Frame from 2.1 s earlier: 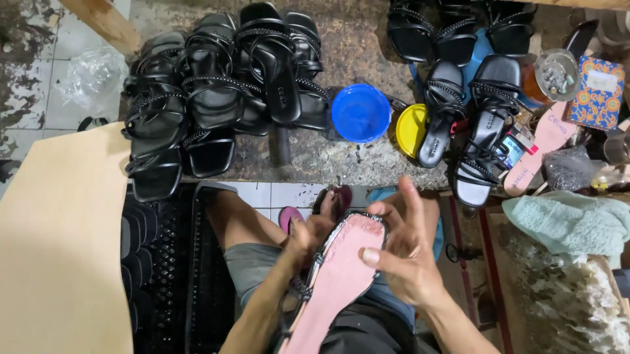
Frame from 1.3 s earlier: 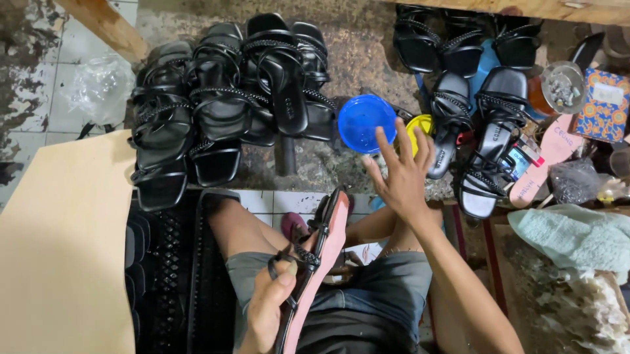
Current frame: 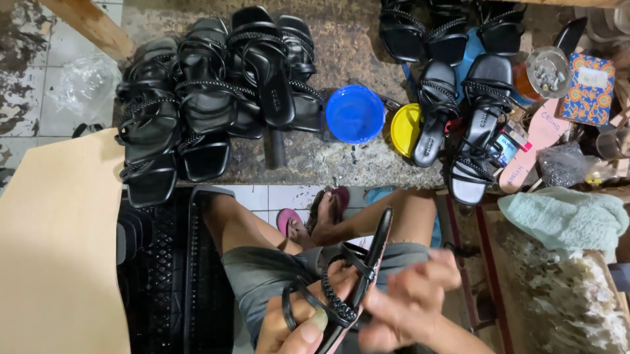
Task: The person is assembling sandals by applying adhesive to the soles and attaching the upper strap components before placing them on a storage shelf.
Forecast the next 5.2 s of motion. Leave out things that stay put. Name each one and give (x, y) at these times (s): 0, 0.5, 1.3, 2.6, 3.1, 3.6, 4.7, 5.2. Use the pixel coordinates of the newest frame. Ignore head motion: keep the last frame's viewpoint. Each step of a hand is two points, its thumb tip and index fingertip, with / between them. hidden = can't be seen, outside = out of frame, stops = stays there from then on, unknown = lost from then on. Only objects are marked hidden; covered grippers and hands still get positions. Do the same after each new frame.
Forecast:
black strappy sandal with pink underside: (343, 300) (341, 301) (304, 274) (340, 297) (342, 296) (338, 291) (303, 262) (340, 278)
left hand: (320, 321)/(347, 327) (320, 321)/(353, 281) (280, 278)/(284, 290) (318, 314)/(350, 280) (324, 308)/(354, 270) (324, 299)/(351, 262) (282, 254)/(313, 251) (319, 281)/(359, 280)
right hand: (370, 341)/(369, 295) (392, 347)/(371, 298) (355, 151)/(357, 148) (429, 293)/(434, 294) (372, 325)/(380, 286) (380, 329)/(371, 288) (360, 157)/(357, 146) (368, 313)/(357, 261)

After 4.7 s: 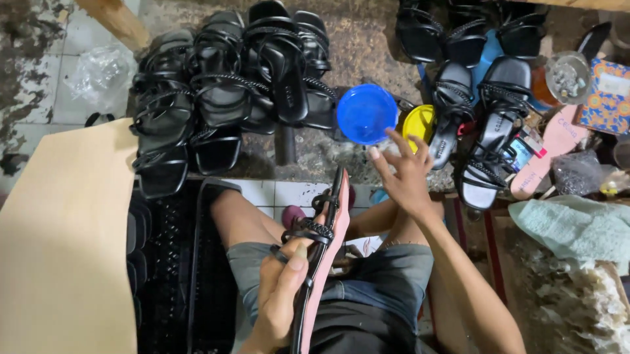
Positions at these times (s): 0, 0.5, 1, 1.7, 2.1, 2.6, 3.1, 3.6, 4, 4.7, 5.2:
black strappy sandal with pink underside: (317, 262) (357, 280) (359, 284) (358, 282) (360, 284) (361, 280) (360, 275) (359, 282) (322, 251) (333, 242) (358, 256)
left hand: (298, 253)/(327, 251) (337, 282)/(375, 283) (331, 293)/(366, 261) (338, 298)/(365, 262) (344, 287)/(370, 256) (343, 284)/(377, 281) (342, 276)/(378, 266) (336, 287)/(373, 263) (286, 244)/(316, 224) (304, 232)/(333, 217) (334, 249)/(372, 238)
right hand: (374, 159)/(371, 148) (381, 316)/(371, 263) (384, 334)/(378, 283) (368, 341)/(363, 293) (384, 348)/(369, 293) outside/(358, 307) (366, 352)/(358, 300) (387, 319)/(378, 266) (373, 206)/(367, 176) (387, 257)/(370, 231) (363, 342)/(346, 294)

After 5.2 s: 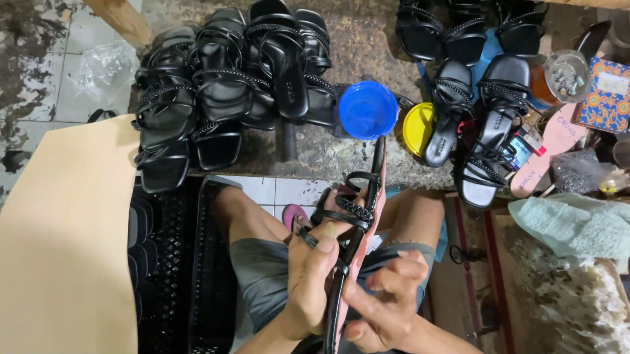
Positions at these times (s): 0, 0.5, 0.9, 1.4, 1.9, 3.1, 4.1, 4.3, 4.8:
black strappy sandal with pink underside: (354, 244) (351, 245) (353, 246) (349, 242) (345, 233) (343, 207) (351, 212) (356, 215) (358, 223)
left hand: (331, 237)/(369, 227) (330, 243)/(370, 239) (332, 243)/(368, 249) (330, 240)/(365, 229) (326, 222)/(359, 211) (309, 196)/(336, 181) (324, 190)/(351, 181) (329, 190)/(356, 182) (336, 188)/(363, 189)
right hand: (360, 329)/(343, 283) (365, 329)/(355, 278) (363, 324)/(348, 288) (369, 334)/(356, 289) (355, 336)/(338, 293) (339, 315)/(322, 266) (337, 316)/(327, 271) (336, 302)/(329, 254) (326, 309)/(323, 258)

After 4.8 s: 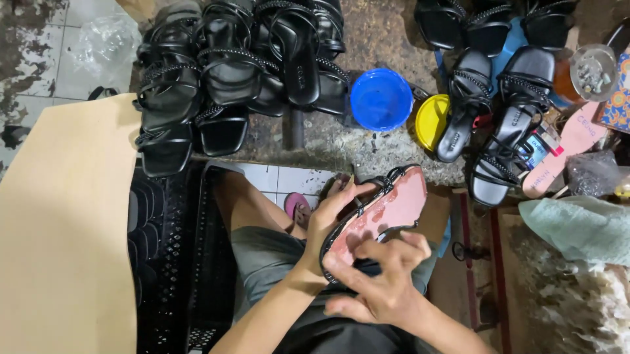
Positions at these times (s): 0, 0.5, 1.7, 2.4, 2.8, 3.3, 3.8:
black strappy sandal with pink underside: (371, 220) (368, 222) (347, 222) (358, 247) (358, 250) (361, 255) (353, 274)
left hand: (350, 183)/(377, 185) (349, 184)/(375, 188) (347, 217)/(337, 200) (368, 245)/(356, 197) (369, 251)/(361, 214) (375, 258)/(367, 207) (373, 262)/(370, 203)
right hand: (336, 311)/(334, 257) (340, 314)/(333, 258) (372, 130)/(385, 107) (376, 259)/(373, 203) (369, 267)/(368, 215) (367, 274)/(367, 225) (371, 281)/(366, 221)

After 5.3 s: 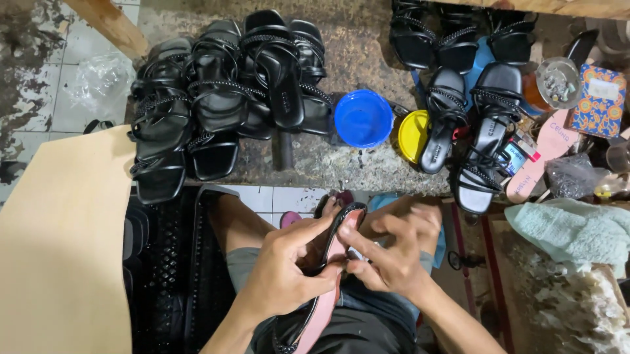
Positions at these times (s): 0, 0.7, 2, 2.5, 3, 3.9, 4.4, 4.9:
black strappy sandal with pink underside: (322, 290) (314, 291) (329, 274) (336, 279) (335, 279) (334, 279) (314, 267) (314, 266)
left hand: (335, 266)/(344, 210) (333, 262)/(337, 232) (308, 257)/(304, 275) (316, 265)/(321, 276) (319, 264)/(337, 265) (318, 265)/(340, 250) (295, 244)/(315, 233) (295, 245)/(317, 233)
right hand: (353, 265)/(347, 224) (360, 227)/(367, 177) (377, 274)/(361, 230) (371, 269)/(380, 213) (367, 271)/(370, 219) (348, 293)/(353, 250) (359, 143)/(367, 126) (390, 224)/(372, 200)

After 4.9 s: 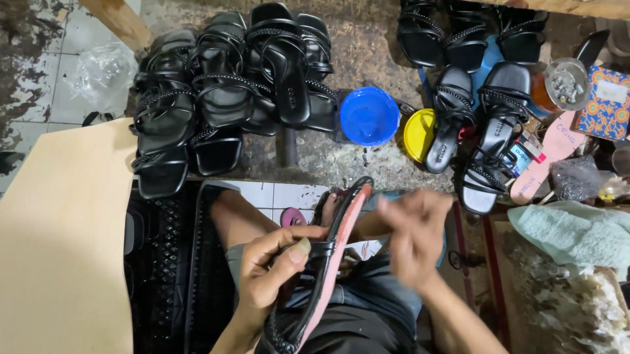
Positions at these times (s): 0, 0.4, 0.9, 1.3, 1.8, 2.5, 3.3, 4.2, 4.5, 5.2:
black strappy sandal with pink underside: (321, 267) (344, 286) (346, 293) (346, 294) (316, 271) (337, 276) (335, 285) (333, 277) (333, 289) (335, 246)
left hand: (302, 247)/(323, 234) (325, 275)/(347, 258) (329, 284)/(351, 266) (329, 283)/(351, 265) (295, 249)/(315, 236) (314, 257)/(334, 242) (317, 270)/(337, 249) (316, 262)/(336, 241) (317, 254)/(310, 275) (318, 276)/(327, 251)
right hand: (398, 226)/(379, 201) (377, 315)/(366, 262) (370, 324)/(360, 282) (367, 335)/(358, 284) (364, 148)/(373, 125) (372, 315)/(355, 263) (363, 326)/(344, 279) outside/(344, 313) (394, 238)/(426, 164) (387, 225)/(412, 179)

